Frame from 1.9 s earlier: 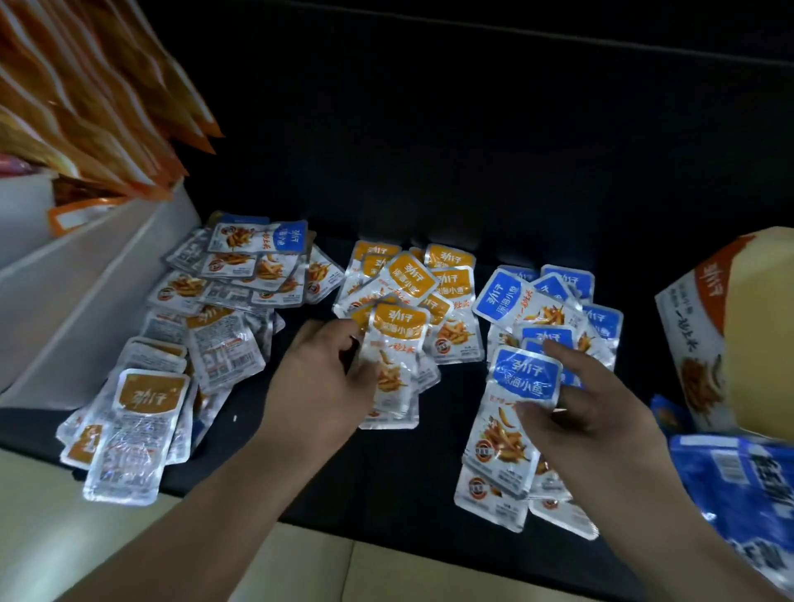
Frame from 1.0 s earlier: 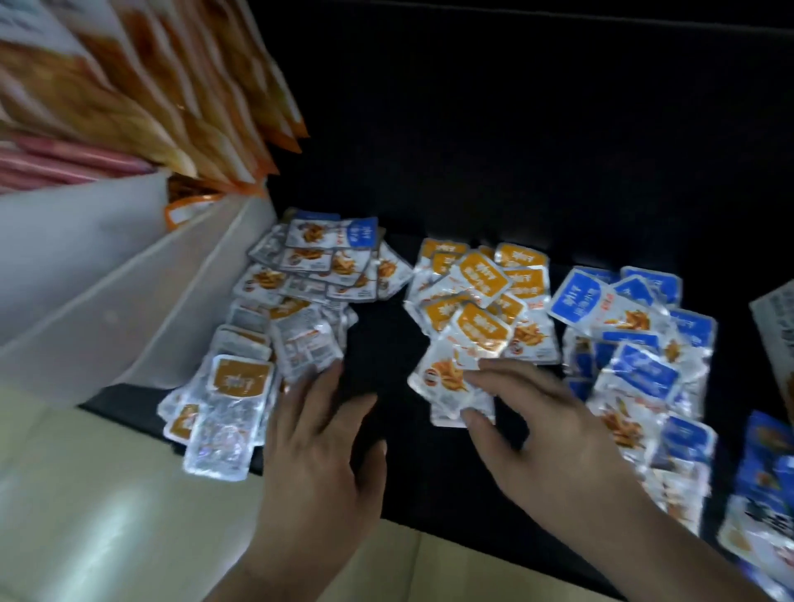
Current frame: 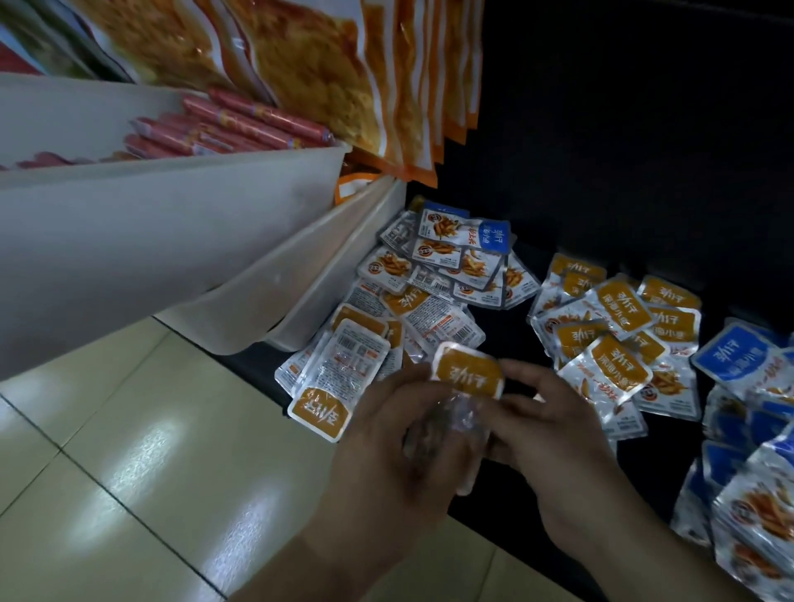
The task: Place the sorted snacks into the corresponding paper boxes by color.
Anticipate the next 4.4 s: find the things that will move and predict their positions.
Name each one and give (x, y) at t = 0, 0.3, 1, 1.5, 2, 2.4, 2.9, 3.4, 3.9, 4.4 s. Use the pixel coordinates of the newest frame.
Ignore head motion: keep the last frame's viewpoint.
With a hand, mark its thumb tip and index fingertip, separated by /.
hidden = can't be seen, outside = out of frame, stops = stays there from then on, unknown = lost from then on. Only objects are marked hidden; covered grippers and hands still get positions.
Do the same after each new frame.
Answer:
orange snack packet: (457, 410) (471, 412) (563, 420) (678, 441) (670, 377) (693, 330) (693, 330) (693, 330) hidden hidden
orange snack packet: (339, 379) (360, 362) (435, 368) (596, 416) (550, 395) (571, 405) (710, 375) (647, 392) (599, 358) (599, 358)
orange snack packet: hidden (388, 386) (469, 387) hidden hidden hidden (596, 412) (562, 385) (666, 378) (682, 369)
left hand: (462, 430)/(454, 387) (358, 403)/(344, 353) (433, 373)/(446, 348) (615, 431)/(615, 404) (562, 402)/(554, 366) (589, 416)/(576, 360) (574, 435)/(580, 386) (578, 388)/(590, 364) (652, 428)/(675, 445) (629, 461)/(659, 415)
right hand: (472, 403)/(485, 369) (486, 383)/(509, 341) (567, 397)/(574, 393) (634, 408)/(650, 400) (651, 338)/(675, 347) (656, 384)/(642, 348) (762, 368)/(763, 359) (637, 450)/(646, 430) (691, 424)/(711, 363) (685, 369)/(718, 344)

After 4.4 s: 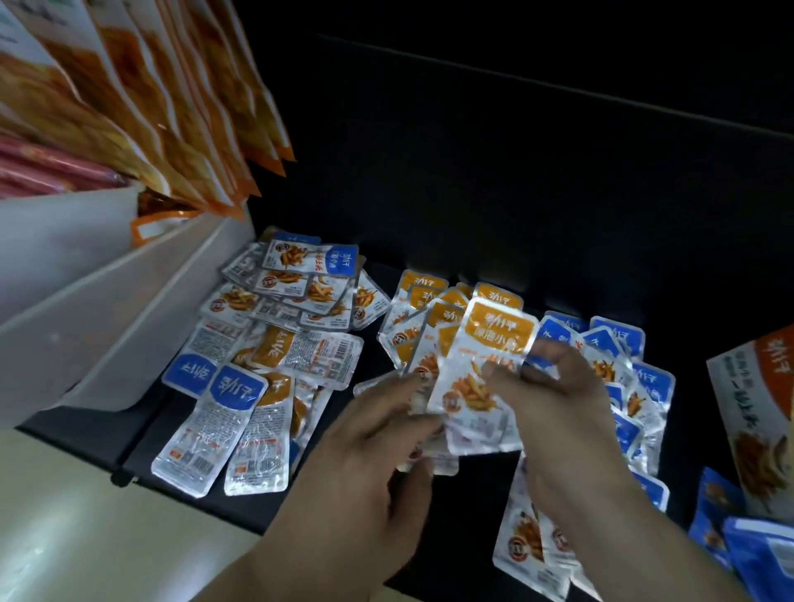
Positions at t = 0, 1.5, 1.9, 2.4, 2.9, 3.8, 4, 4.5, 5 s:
orange snack packet: (481, 366) (468, 327) (468, 327) (468, 327) (468, 327) hidden hidden hidden hidden
blue snack packet: (208, 428) (262, 406) (303, 401) (415, 443) (516, 436) (590, 469) (571, 486) (553, 477) (576, 491)
orange snack packet: (263, 434) (282, 383) (298, 358) (397, 376) (494, 368) (553, 377) (517, 402) (517, 436) (533, 404)
orange snack packet: hidden hidden (247, 402) (311, 392) (398, 363) hidden hidden (476, 356) (476, 356)
left hand: (427, 464)/(451, 415) (250, 464)/(255, 453) (321, 458)/(328, 447) (320, 430)/(287, 385) (378, 352)/(384, 345) (537, 403)/(535, 400) (533, 445)/(525, 438) (532, 473)/(512, 476) (564, 461)/(515, 437)
right hand: (481, 367)/(506, 340) (310, 464)/(316, 421) (306, 400)/(293, 398) (424, 401)/(417, 386) (527, 396)/(541, 446) (589, 429)/(620, 478) (589, 436)/(584, 470) (543, 413)/(583, 465) (585, 426)/(556, 435)

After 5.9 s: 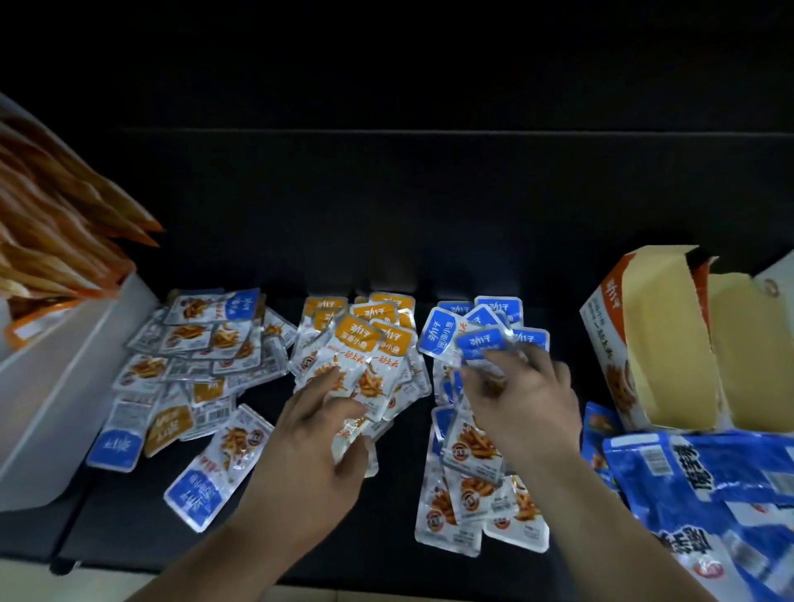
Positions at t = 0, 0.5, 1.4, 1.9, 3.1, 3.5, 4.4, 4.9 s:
blue snack packet: (220, 467) (219, 457) (133, 469) (282, 371) (260, 399) (260, 401) (399, 400) (500, 413)
blue snack packet: hidden hidden hidden hidden (149, 402) (142, 403) (238, 394) (404, 374)
blue snack packet: (124, 432) (124, 432) (124, 432) (124, 432) hidden (156, 458) (264, 514) (397, 486)
left hand: (365, 445)/(366, 416) (240, 512)/(223, 451) (172, 480)/(145, 434) (231, 416)/(240, 375) (167, 487)/(150, 441) (165, 467)/(122, 426) (264, 418)/(265, 406) (395, 410)/(395, 394)
right hand: (467, 374)/(485, 355) (267, 449)/(278, 416) (192, 485)/(170, 401) (306, 374)/(306, 375) (272, 398)/(271, 392) (271, 399)/(263, 403) (393, 413)/(404, 413) (501, 418)/(537, 460)

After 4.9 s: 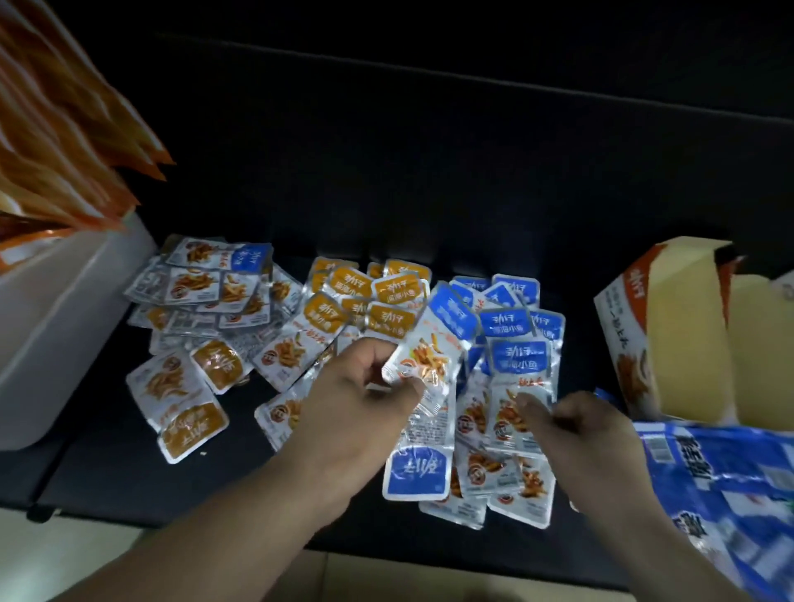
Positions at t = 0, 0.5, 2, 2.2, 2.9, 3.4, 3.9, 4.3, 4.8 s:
blue snack packet: (517, 391) (506, 390) (503, 379) stops
blue snack packet: (432, 341) (382, 366) (357, 373) (338, 334) (308, 322) stops
blue snack packet: (419, 453) (384, 468) (388, 338) (364, 311) (357, 315) stops
orange snack packet: (177, 403) (177, 403) (177, 403) (177, 403) (116, 395) (134, 451) (147, 384) (326, 353) (299, 299)
orange snack packet: (233, 355) (233, 355) (233, 355) (233, 355) (233, 355) (233, 355) (229, 362) (225, 368) (216, 366)
left hand: (420, 377)/(422, 361) (376, 405)/(371, 389) (278, 421)/(289, 392) (289, 452)/(291, 398) (204, 441)/(206, 399) (140, 434)/(123, 393) (136, 345)/(135, 334) (211, 395)/(194, 370) (190, 371)/(186, 378)
right hand: (520, 395)/(554, 439) (513, 384)/(539, 400) (368, 363)/(385, 347) (352, 324)/(377, 313) (251, 390)/(266, 360) (251, 394)/(270, 358) (185, 384)/(185, 384) (370, 372)/(350, 353) (351, 305)/(351, 301)

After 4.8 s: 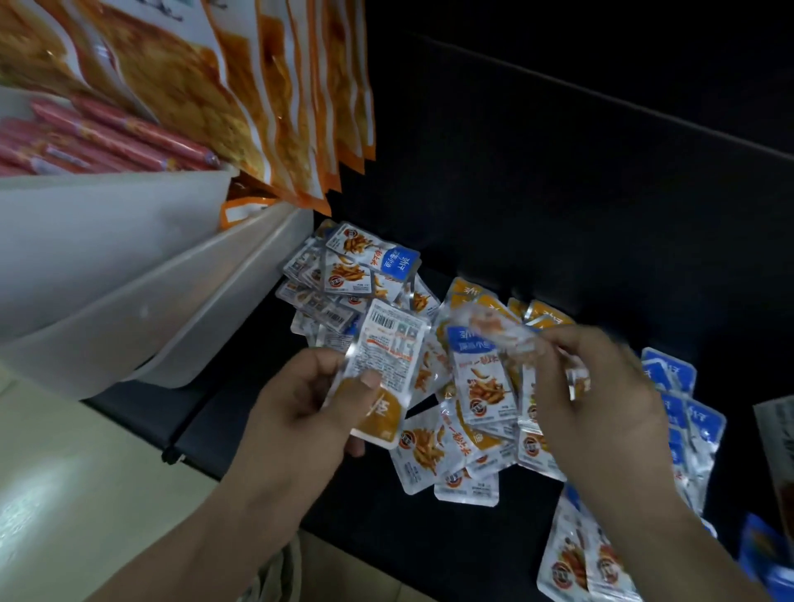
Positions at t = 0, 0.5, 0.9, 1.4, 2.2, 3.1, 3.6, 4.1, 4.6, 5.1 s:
blue snack packet: (481, 376) (481, 376) (481, 376) (481, 376) (481, 365) (488, 363) (575, 340) (697, 434) (741, 474) (737, 467)
blue snack packet: (538, 361) (538, 361) (538, 361) (538, 361) (551, 354) (544, 328) (539, 310) (626, 365) (715, 421) (703, 431)
orange snack packet: (502, 333) (494, 391) (508, 389) (473, 387) (382, 380) (388, 375) (400, 358) (442, 332) (429, 341) (429, 341)
orange snack packet: (382, 370) (368, 354) (461, 380) (471, 443) (407, 410) (416, 407) (432, 394) (502, 369) (485, 373) (485, 373)
orange snack packet: hidden hidden hidden hidden hidden hidden (546, 445) (546, 445) (555, 471) (505, 481)
left hand: (372, 372)/(372, 379) (375, 370)/(362, 389) (482, 484)/(489, 401) (450, 435)/(451, 409) (394, 423)/(384, 403) (403, 413)/(394, 393) (420, 396)/(407, 375) (473, 410)/(475, 370) (544, 480)/(599, 404) (504, 463)/(532, 432)
right hand: (543, 351)/(537, 345) (523, 373)/(512, 372) (485, 385)/(477, 357) (486, 413)/(505, 352) (467, 396)/(498, 368) (466, 393)/(482, 354) (542, 368)/(571, 324) (651, 458)/(680, 421) (601, 493)/(612, 443) (581, 467)/(595, 431)

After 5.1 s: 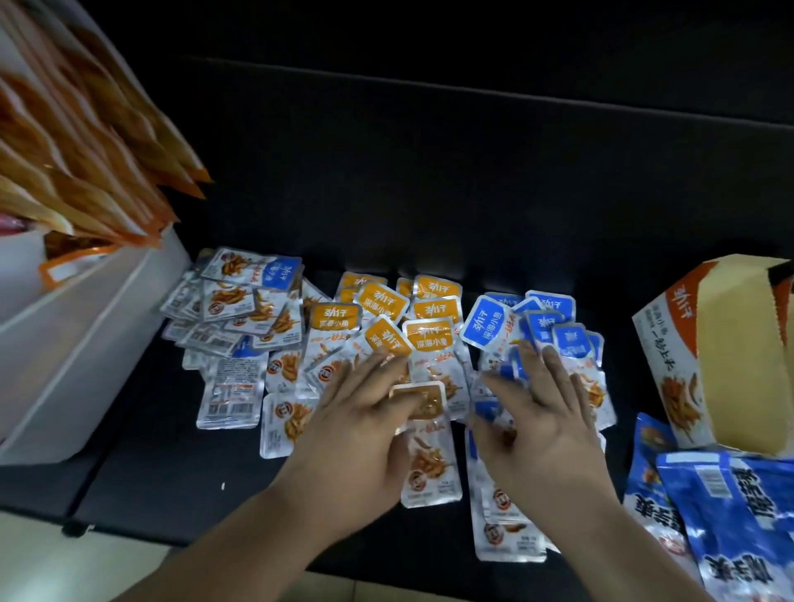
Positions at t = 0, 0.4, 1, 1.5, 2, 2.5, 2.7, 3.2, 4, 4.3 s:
blue snack packet: (252, 268) (252, 268) (252, 268) (252, 268) (256, 270) (212, 328) (199, 358) (217, 373) (290, 412) (288, 413)
blue snack packet: hidden hidden hidden hidden hidden hidden hidden (162, 348) (178, 371) (162, 382)
left hand: (399, 436)/(421, 400) (360, 482)/(355, 409) (381, 485)/(367, 416) (307, 478)/(315, 418) (262, 364)/(261, 277) (221, 412)/(229, 355) (192, 466)/(208, 410) (206, 405)/(187, 346) (179, 432)/(153, 385) (164, 415)/(140, 372)
right hand: (474, 419)/(486, 381) (402, 425)/(409, 381) (406, 450)/(406, 416) (405, 465)/(412, 412) (272, 385)/(271, 329) (262, 419)/(266, 377) (277, 442)/(303, 414) (224, 408)/(230, 374) (255, 365)/(258, 358) (267, 378)/(269, 350)

